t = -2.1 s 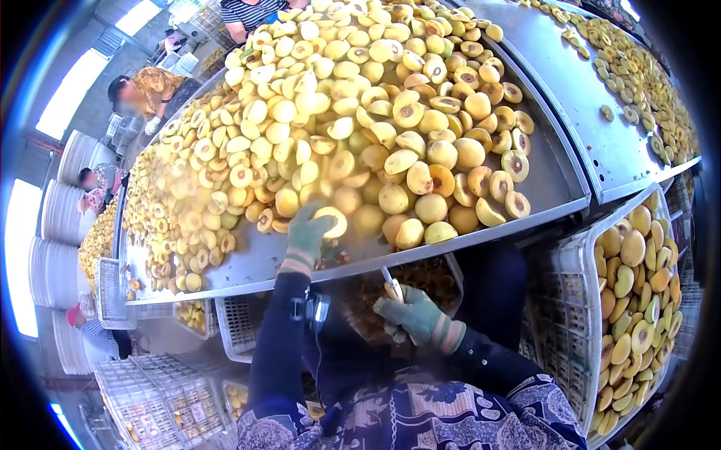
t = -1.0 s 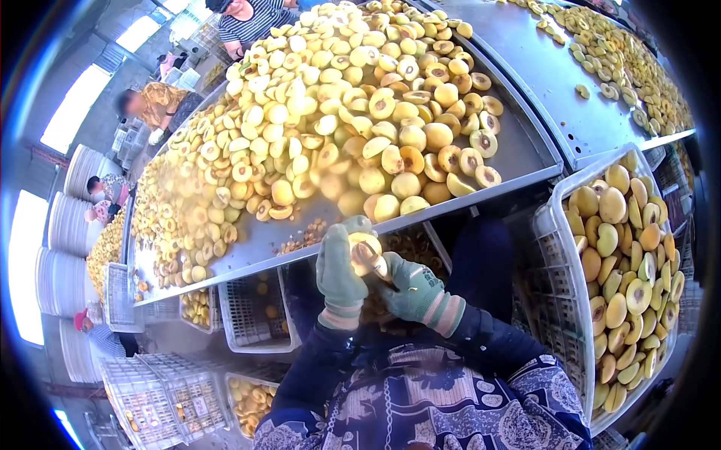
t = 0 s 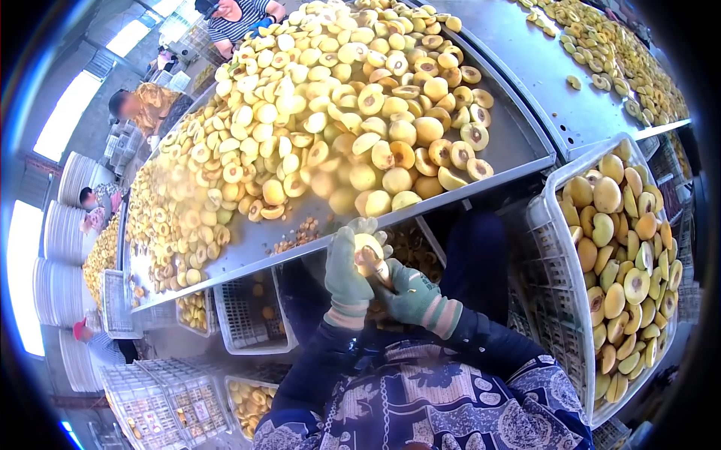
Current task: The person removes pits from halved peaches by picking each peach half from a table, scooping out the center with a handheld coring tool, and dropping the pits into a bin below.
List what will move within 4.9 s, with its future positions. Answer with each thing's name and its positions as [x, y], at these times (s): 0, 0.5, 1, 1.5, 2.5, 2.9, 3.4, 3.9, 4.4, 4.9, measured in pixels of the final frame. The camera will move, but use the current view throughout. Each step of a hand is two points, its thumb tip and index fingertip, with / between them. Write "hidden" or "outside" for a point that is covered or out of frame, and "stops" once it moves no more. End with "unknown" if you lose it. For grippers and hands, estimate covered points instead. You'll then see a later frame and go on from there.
metal coring tool: [379, 269] [373, 273] [372, 277] [371, 282] [360, 271] [360, 275] [381, 259] [386, 258] [361, 243] [373, 262]
yellow peach half: [366, 252] [363, 253] [363, 256] [362, 265] [349, 276] [342, 280] hidden hidden hidden hidden
yellow peach half: [342, 200] [342, 200] [342, 200] [342, 200] [342, 200] [342, 200] [342, 200] [344, 202] [342, 234] [361, 247]
left hand: [341, 230]/[362, 221] [335, 238]/[356, 223] [343, 238]/[360, 225] [341, 238]/[367, 240] [340, 250]/[355, 253] [331, 249]/[343, 253] [239, 270]/[230, 271] [348, 212]/[341, 191] [324, 216]/[354, 211] [340, 229]/[364, 220]
right hand: [367, 282]/[373, 273] [363, 293]/[362, 288] [366, 301]/[365, 313] [362, 308]/[369, 309] [374, 292]/[367, 275] [377, 294]/[373, 279] [384, 274]/[391, 269] [384, 276]/[390, 273] [356, 258]/[360, 249] [364, 279]/[364, 266]

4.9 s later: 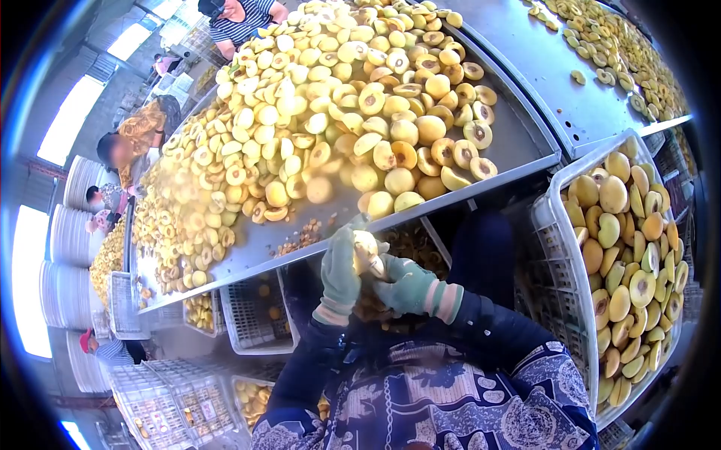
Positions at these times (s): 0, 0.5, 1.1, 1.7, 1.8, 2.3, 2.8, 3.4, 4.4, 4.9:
metal coring tool: [375, 264] [377, 276] [362, 269] [338, 231] [344, 232] [359, 258] [365, 274] [362, 274] [356, 281] [380, 250]
yellow peach half: [276, 213] [276, 213] [269, 211] [312, 243] [315, 245] [335, 256] [347, 266] [346, 265] [336, 258] hidden
left hand: [340, 233]/[365, 223] [346, 243]/[370, 230] [272, 215]/[253, 208] [322, 261]/[304, 219] [321, 255]/[313, 220] [314, 248]/[330, 223] [324, 243]/[350, 235] [328, 244]/[353, 243] [329, 244]/[335, 232] [272, 248]/[261, 237]
right hand: [366, 282]/[366, 269] [378, 292]/[373, 313] [355, 287]/[360, 293] [319, 243]/[321, 248] [325, 244]/[324, 248] [345, 275]/[349, 263] [357, 289]/[355, 280] [353, 294]/[358, 278] [361, 298]/[356, 315] [368, 265]/[372, 271]

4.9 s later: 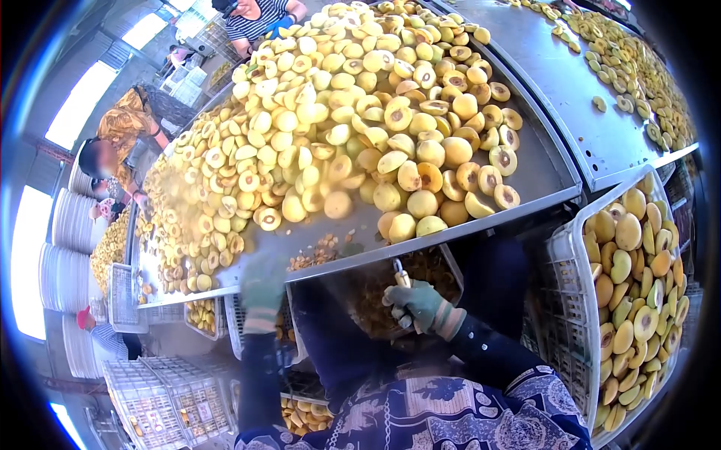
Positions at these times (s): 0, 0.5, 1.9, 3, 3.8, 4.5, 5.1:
metal coring tool: [401, 276] [432, 258] [395, 307] [373, 319] [398, 292] [404, 287] [388, 285]
yellow peach half: [402, 228] [394, 231] [381, 294] [375, 297] hidden hidden hidden
yellow-orange peach half: [338, 205] [338, 205] [338, 205] [338, 205] [338, 205] [342, 202] [372, 271]
left hand: [287, 265]/[276, 252] [394, 242]/[391, 225] [365, 270]/[383, 265] [353, 285]/[360, 268] [321, 277]/[325, 272] [355, 206]/[336, 198] [343, 255]/[377, 247]
right hand: [388, 291]/[391, 296] [420, 264]/[414, 283] [385, 324]/[387, 319] [375, 337]/[378, 350] [391, 312]/[390, 319] [394, 302]/[398, 312] [380, 300]/[375, 281]

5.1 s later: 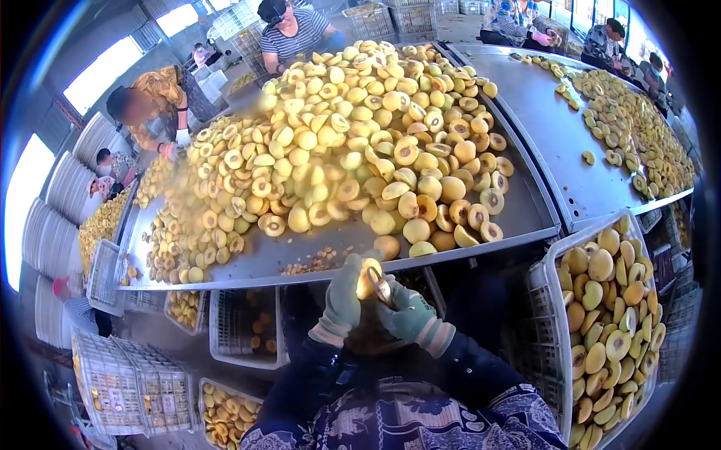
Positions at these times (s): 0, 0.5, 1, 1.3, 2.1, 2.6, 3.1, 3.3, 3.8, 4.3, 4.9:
metal coring tool: [382, 289] [383, 307] [362, 309] [372, 289] [390, 282] [378, 295] [383, 297] [382, 297] [384, 293] [378, 301] [365, 309]
yellow-orange peach half: [368, 278] [383, 285] hidden hidden hidden hidden hidden hidden hidden hidden hidden
yellow peach half: hidden hidden hidden hidden [347, 249] [363, 286] [364, 289] [367, 289] [375, 288] [350, 294] [351, 301]
left hand: [347, 258]/[375, 257] [370, 275]/[383, 262] [280, 282]/[278, 277] [281, 250]/[275, 241] [332, 240]/[354, 232] [343, 267]/[370, 256] [349, 280]/[368, 263] [346, 271]/[369, 263] [364, 289]/[370, 275] [337, 294]/[347, 269] [332, 281]/[349, 270]
right hand: [374, 301]/[371, 285] [385, 321]/[376, 342] [357, 322]/[360, 337] [365, 306]/[366, 317] [376, 292]/[377, 297] [369, 313]/[367, 301] [371, 308]/[365, 302] [369, 307]/[369, 290] [370, 301]/[373, 304] [364, 313]/[364, 303] [352, 329]/[351, 313]

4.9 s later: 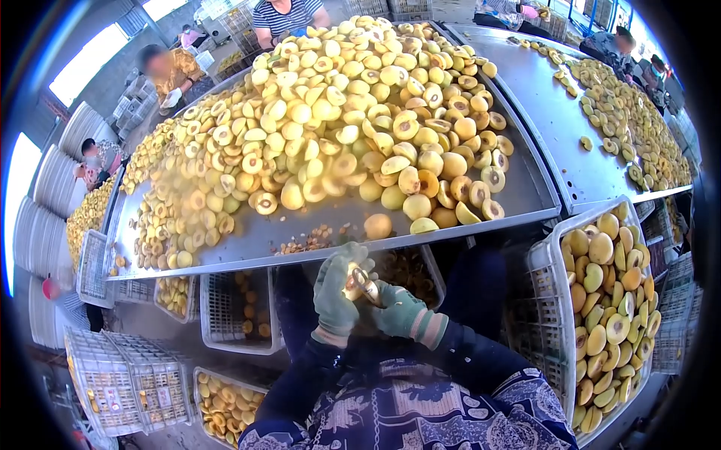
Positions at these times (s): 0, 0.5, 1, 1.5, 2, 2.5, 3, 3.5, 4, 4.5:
metal coring tool: [368, 289] [363, 292] [366, 296] [367, 300] [372, 306] [371, 298] [378, 274] [357, 290] [391, 281] [408, 275]
yellow peach half: [355, 281] [353, 284] [355, 288] [357, 288] [364, 296] [355, 283] [259, 281] [348, 274] hidden hidden
left hand: [335, 259]/[352, 247] [334, 258]/[349, 252] [338, 262]/[355, 257] [343, 260]/[359, 259] [359, 269]/[373, 272] [345, 256]/[350, 251] [240, 258]/[257, 255] [333, 248]/[350, 248] [260, 259]/[248, 257] [384, 211]/[378, 206]
right hand: [355, 311]/[353, 294] [356, 309]/[355, 293] [358, 319]/[360, 318] [364, 319]/[368, 325] [365, 330]/[369, 330] [375, 317]/[370, 334] [366, 293]/[365, 300] [349, 299]/[350, 292] [393, 297]/[400, 291] [397, 289]/[393, 290]

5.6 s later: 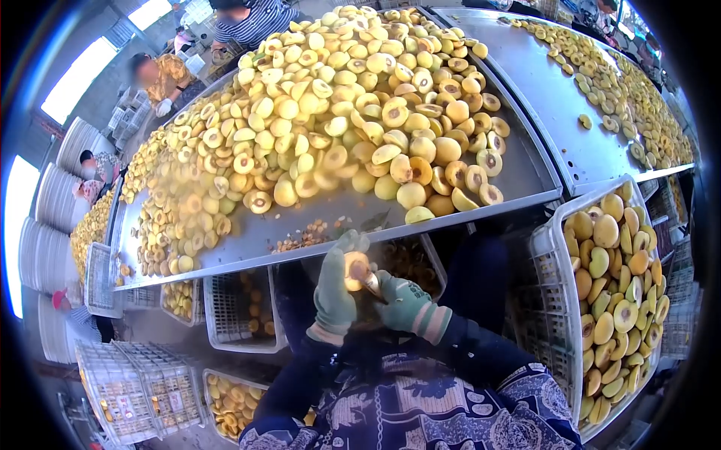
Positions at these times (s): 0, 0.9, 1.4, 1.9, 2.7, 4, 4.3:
metal coring tool: [372, 282] [372, 293] [377, 289] [344, 293] [386, 256] [384, 271] [385, 283]
orange peach half: [356, 270] [362, 277] [355, 274] [328, 281] hidden hidden hidden
left hand: [332, 252]/[352, 239] [346, 258]/[368, 249] [364, 258]/[359, 244] [330, 262]/[326, 254] [295, 225]/[286, 210] [347, 231]/[367, 221] [370, 229]/[390, 239]
right hand: [363, 302]/[365, 283] [370, 309]/[366, 325] [381, 307]/[369, 323] [349, 308]/[346, 324] [372, 266]/[372, 274] [374, 286]/[371, 275] [372, 300]/[370, 293]

